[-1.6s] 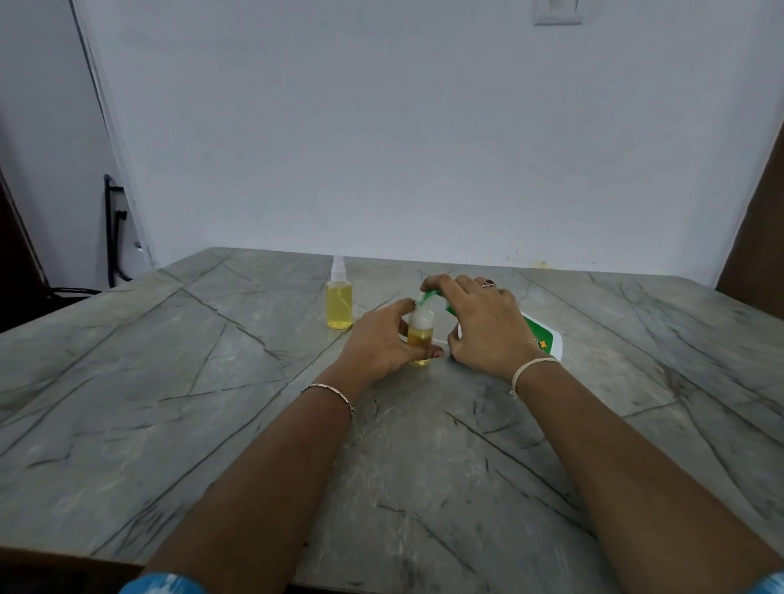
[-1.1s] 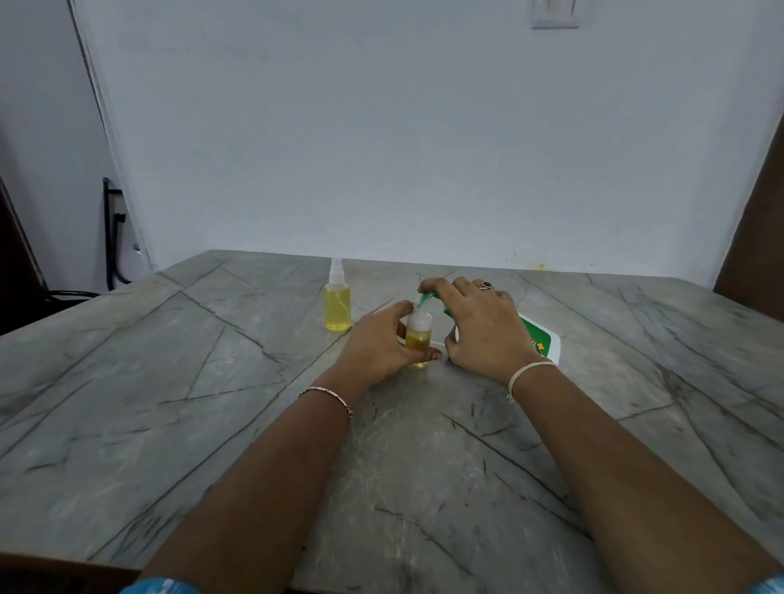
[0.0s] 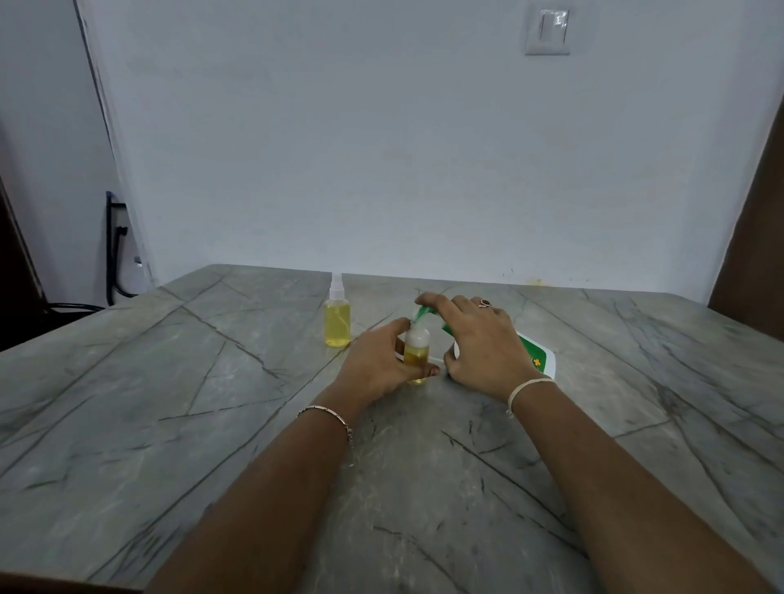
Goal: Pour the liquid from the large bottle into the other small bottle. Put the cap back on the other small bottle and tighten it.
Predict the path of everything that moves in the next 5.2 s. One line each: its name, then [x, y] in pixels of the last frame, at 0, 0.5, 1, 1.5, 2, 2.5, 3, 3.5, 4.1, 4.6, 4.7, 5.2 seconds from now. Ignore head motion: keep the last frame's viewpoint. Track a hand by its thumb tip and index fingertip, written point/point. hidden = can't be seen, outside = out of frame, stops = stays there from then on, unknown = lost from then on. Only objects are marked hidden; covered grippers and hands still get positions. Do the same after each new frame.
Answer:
white Dettol bottle with green pump: [496, 349] [496, 339] [519, 337] [526, 330] stops
blue spray cap with dip tube: hidden [457, 370] [457, 370] [457, 370] [457, 370] [457, 370] [453, 365] [458, 303] [474, 256] [477, 261] [473, 263] [447, 287]
left hand: [444, 365]/[414, 321] [441, 373]/[415, 319] [438, 368]/[414, 322] [437, 369]/[414, 327] [429, 368]/[406, 331] [419, 365]/[397, 326] [419, 365]/[399, 334] [417, 367]/[396, 332] [425, 387]/[419, 351] [425, 391]/[424, 357] stops
right hand: [444, 349]/[422, 293] [451, 336]/[446, 269] [492, 304]/[520, 247] [492, 295]/[545, 248] [495, 277]/[568, 234] [440, 339]/[442, 319] [453, 361]/[454, 349] [447, 312]/[450, 297] [461, 258]/[462, 256] [464, 261]/[469, 266] [459, 265]/[464, 267] [436, 291]/[440, 286]

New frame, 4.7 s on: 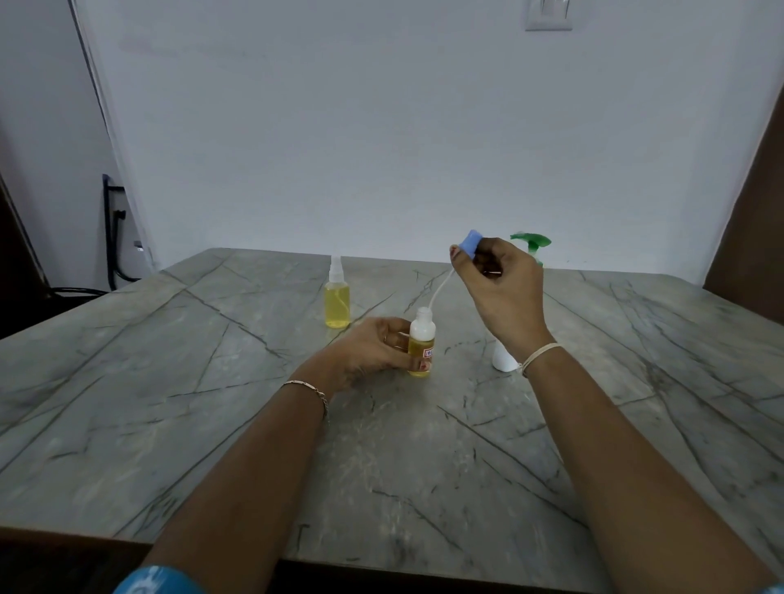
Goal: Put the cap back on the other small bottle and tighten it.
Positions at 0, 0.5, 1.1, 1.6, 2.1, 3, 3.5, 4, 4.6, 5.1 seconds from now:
small clear bottle with red label: [421, 343] [422, 342] [421, 344] [421, 344] [421, 345] [420, 344] [421, 343] [421, 343] [419, 339] [409, 333]
blue spray cap with dip tube: [468, 245] [443, 269] [423, 301] [425, 303] [423, 305] [423, 306] [423, 307] [424, 305] [423, 299] [409, 298]
left hand: [422, 369]/[421, 336] [423, 369]/[422, 339] [423, 367]/[425, 339] [434, 360]/[430, 337] [430, 359]/[430, 338] [430, 358]/[430, 336] [429, 359]/[429, 339] [431, 358]/[429, 335] [441, 347]/[426, 326] [423, 344]/[404, 324]
right hand: [455, 247]/[460, 250] [432, 273]/[437, 268] [416, 309]/[417, 300] [402, 306]/[425, 305] [413, 304]/[420, 293] [424, 305]/[410, 297] [421, 314]/[414, 298] [418, 314]/[414, 301] [413, 306]/[424, 290] [408, 352]/[419, 307]

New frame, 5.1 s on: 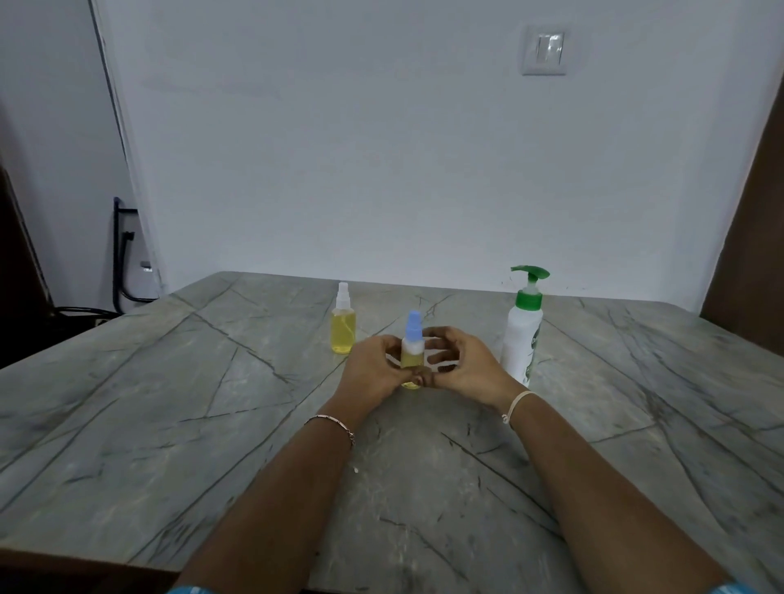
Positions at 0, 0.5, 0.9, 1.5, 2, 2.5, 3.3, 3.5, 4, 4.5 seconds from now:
white Dettol bottle with green pump: [522, 338] [522, 338] [522, 338] [522, 338] [522, 338] [522, 338] [518, 338] [510, 335] [485, 322] [476, 316]
small clear bottle with red label: [413, 360] [412, 352] [409, 340] [406, 332] stops
blue spray cap with dip tube: [414, 326] [416, 318] [412, 309] [410, 302] stops
left hand: [427, 371]/[409, 350] [401, 359]/[395, 333] [365, 335]/[351, 323] [354, 341]/[331, 320] [357, 342]/[343, 321] [356, 347]/[327, 321] [397, 375]/[400, 369] [397, 375]/[401, 369] [400, 374]/[401, 365] [407, 381]/[402, 362]
right hand: [412, 378]/[423, 334] [401, 364]/[418, 329] [400, 351]/[413, 329] [398, 342]/[411, 322] [394, 344]/[410, 322] [443, 331]/[433, 325] [506, 364]/[528, 325] [490, 357]/[524, 329] [451, 333]/[501, 320] [447, 337]/[491, 316]

